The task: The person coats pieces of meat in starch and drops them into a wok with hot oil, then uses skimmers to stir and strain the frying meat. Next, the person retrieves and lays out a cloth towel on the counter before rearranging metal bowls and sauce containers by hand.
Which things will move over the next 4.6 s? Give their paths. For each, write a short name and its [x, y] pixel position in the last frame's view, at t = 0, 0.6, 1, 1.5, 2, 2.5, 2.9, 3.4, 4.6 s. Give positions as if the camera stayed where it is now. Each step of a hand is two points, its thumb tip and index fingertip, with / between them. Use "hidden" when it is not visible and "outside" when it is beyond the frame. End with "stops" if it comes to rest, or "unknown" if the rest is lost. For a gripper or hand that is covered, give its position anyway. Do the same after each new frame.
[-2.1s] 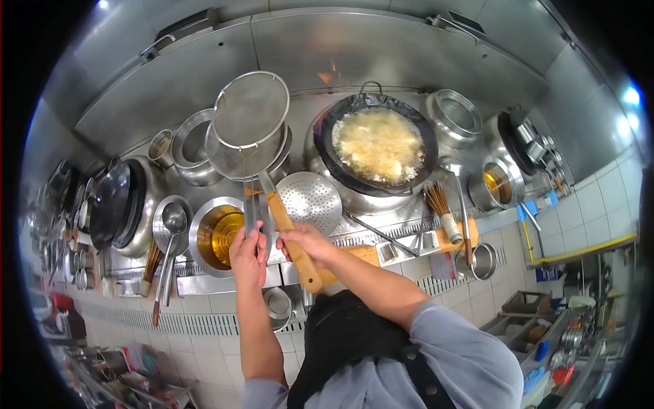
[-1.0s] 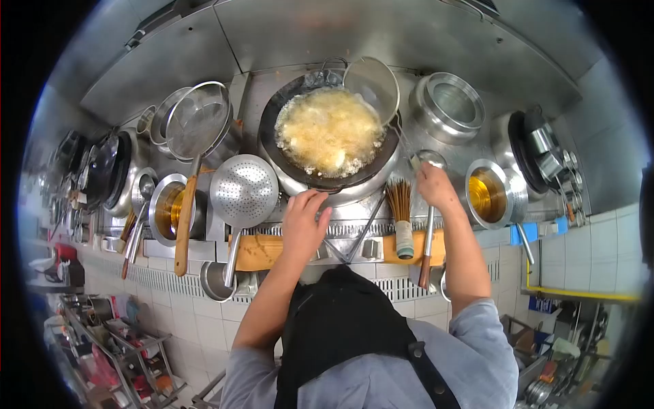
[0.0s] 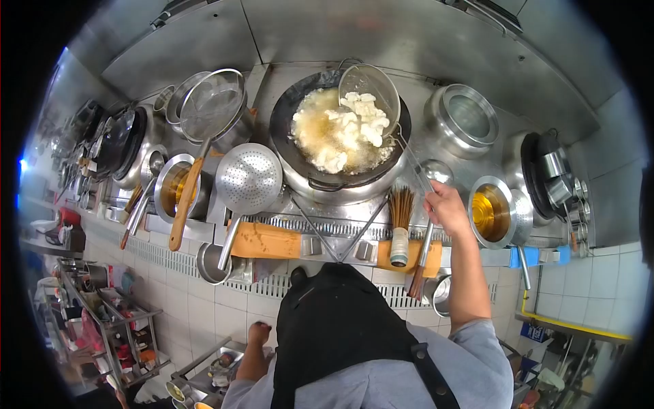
fine mesh skimmer with metal handle: [369, 100] [322, 105] [388, 83] [355, 110] [351, 98] [373, 72] [378, 105] [331, 105] [317, 125]
left hand: [269, 328]/[266, 327] [260, 295]/[258, 292] [241, 310]/[241, 309] [244, 293]/[244, 292] [248, 298]/[248, 299] [248, 294]/[248, 294] [248, 299]/[248, 300] [250, 298]/[250, 299] [254, 294]/[254, 294]
right hand: [428, 194]/[420, 191] [399, 204]/[400, 186] [437, 188]/[443, 171] [404, 185]/[401, 175] [408, 192]/[411, 179] [423, 183]/[428, 168] [411, 196]/[413, 183] [389, 225]/[390, 208] [378, 228]/[374, 214]

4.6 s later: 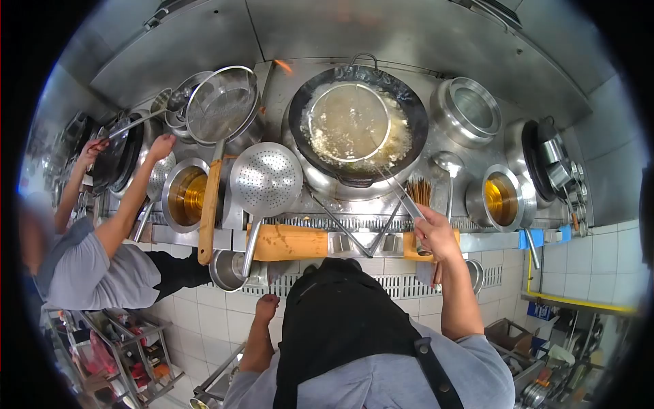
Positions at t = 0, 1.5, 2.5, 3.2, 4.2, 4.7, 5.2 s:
fine mesh skimmer with metal handle: [349, 122] [395, 118] [436, 57] [323, 27] hidden hidden hidden
left hand: [278, 298]/[277, 298] [362, 188]/[361, 185] [373, 186]/[369, 184] [309, 289]/[305, 283] [428, 325]/[426, 319] [527, 320]/[528, 315] [571, 196]/[573, 191]
right hand: [417, 220]/[410, 207] [485, 191]/[481, 181] [473, 153]/[471, 147] [370, 141]/[369, 122] [470, 337]/[470, 330] [512, 353]/[512, 346] [540, 329]/[538, 327]

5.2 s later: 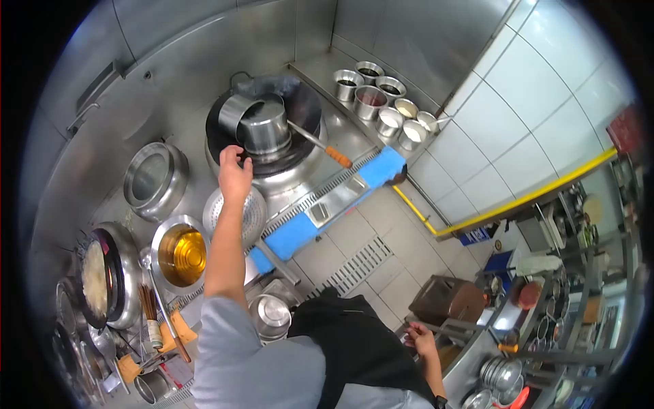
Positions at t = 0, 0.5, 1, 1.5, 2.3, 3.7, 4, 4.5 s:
small steel pot: [237, 113] [238, 108] [198, 104] [234, 217] [230, 211] stops
tall steel pot: [264, 125] [264, 125] [264, 125] [264, 125] [262, 120] [322, 77] [333, 85] [292, 68]
medium steel pot: [270, 152] [270, 152] [270, 152] [270, 152] [258, 124] [310, 217] [283, 170] [256, 134]
left hand: [249, 159]/[243, 150] [235, 121]/[232, 119] [202, 120]/[201, 125] [236, 236]/[238, 240] [233, 124]/[244, 137] [283, 202]/[270, 189] [252, 161]/[238, 147] [242, 137]/[230, 134]
right hand: [407, 329]/[409, 323] [422, 225]/[420, 222] [400, 151]/[393, 148] [330, 122]/[317, 100] [279, 111]/[273, 93] [353, 79]/[353, 80] [360, 90]/[360, 85] [311, 76]/[312, 72]

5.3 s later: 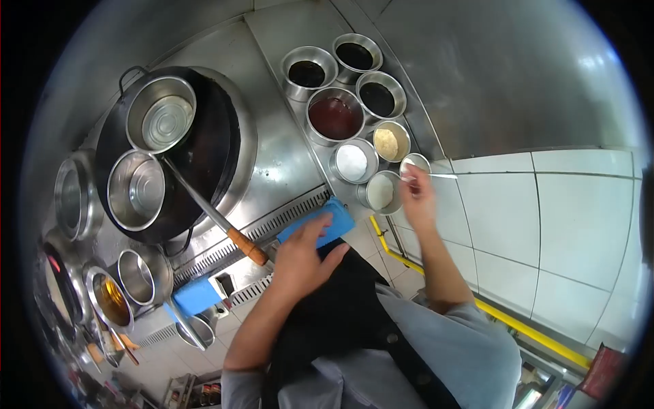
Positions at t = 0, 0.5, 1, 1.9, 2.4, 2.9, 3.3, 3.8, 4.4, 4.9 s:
steel cup of bright white seasoning: [354, 162] [354, 160] [283, 299] outside outside outside outside outside outside hidden
steel cup of off-white granules: [382, 192] [380, 193] [333, 314] outside outside outside outside outside outside hidden
steel cup of yellow powder: [389, 142] [391, 143] [380, 204] outside outside outside outside outside outside hidden
steel seasoning cup with spoon: [414, 167] [413, 174] [410, 216] outside outside outside outside outside outside hidden
left hand: [343, 248]/[328, 218] [366, 185]/[365, 184] [314, 318]/[305, 310] outside outside outside outside outside outside outside
right hand: [401, 183]/[404, 168] [403, 158]/[398, 154] [403, 207]/[396, 197] outside outside outside outside outside outside [298, 362]/[297, 356]

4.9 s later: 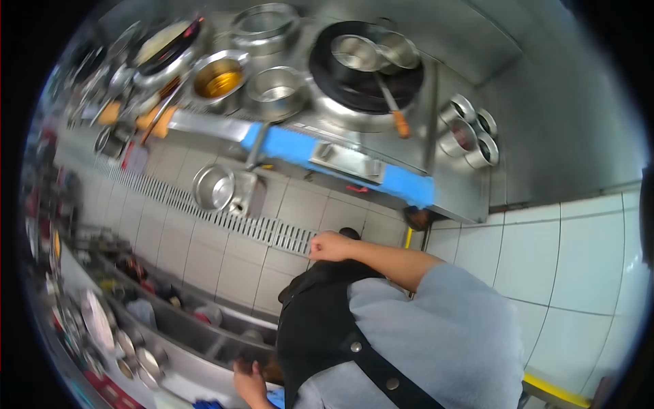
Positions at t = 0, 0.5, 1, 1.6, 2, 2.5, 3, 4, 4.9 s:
steel pot of red sauce: [460, 137] [460, 137] [459, 138] [424, 143] [395, 143] [387, 144] stops
steel cup of dark sauce: [484, 150] [484, 150] [484, 153] [465, 140] [434, 123] [420, 131] stops
steel pot of thick dark sauce: [459, 110] [459, 110] [459, 110] [459, 110] [459, 110] [459, 110] [459, 110] [471, 161] [204, 391]
steel cup of dark sauce: [485, 124] [485, 124] [485, 124] [485, 124] [485, 124] [485, 124] [485, 123] [476, 170] [198, 347]
left hand: [258, 364]/[245, 359] [449, 155]/[442, 142] [452, 136]/[446, 139] [415, 144]/[411, 149] [382, 146]/[379, 145] [376, 141]/[367, 141] [464, 117]/[454, 121] [451, 162]/[445, 166] [218, 400]/[222, 399]
right hand: [312, 257]/[316, 253] [494, 168]/[496, 169] [487, 169]/[487, 170] [475, 153]/[477, 157] [446, 133]/[448, 139] [433, 136]/[434, 143] [487, 133]/[485, 135] [489, 185]/[489, 186] [198, 329]/[203, 330]

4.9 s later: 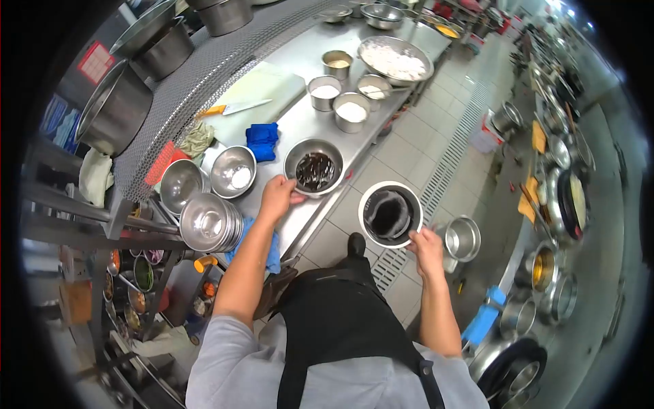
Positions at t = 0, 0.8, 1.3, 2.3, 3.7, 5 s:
light blue towel: [255, 247] [253, 247] [371, 232] outside outside outside
steel pot of thick dark sauce: [314, 169] [295, 114] [295, 114] hidden hidden hidden
steel cup of dark sauce: [389, 215] [329, 142] [329, 142] hidden hidden hidden
left hand: [295, 180]/[294, 185] [267, 236]/[261, 229] [355, 214]/[355, 207] outside outside outside
right hand: [412, 230]/[409, 235] [360, 147]/[361, 153] [404, 266]/[405, 256] outside outside outside

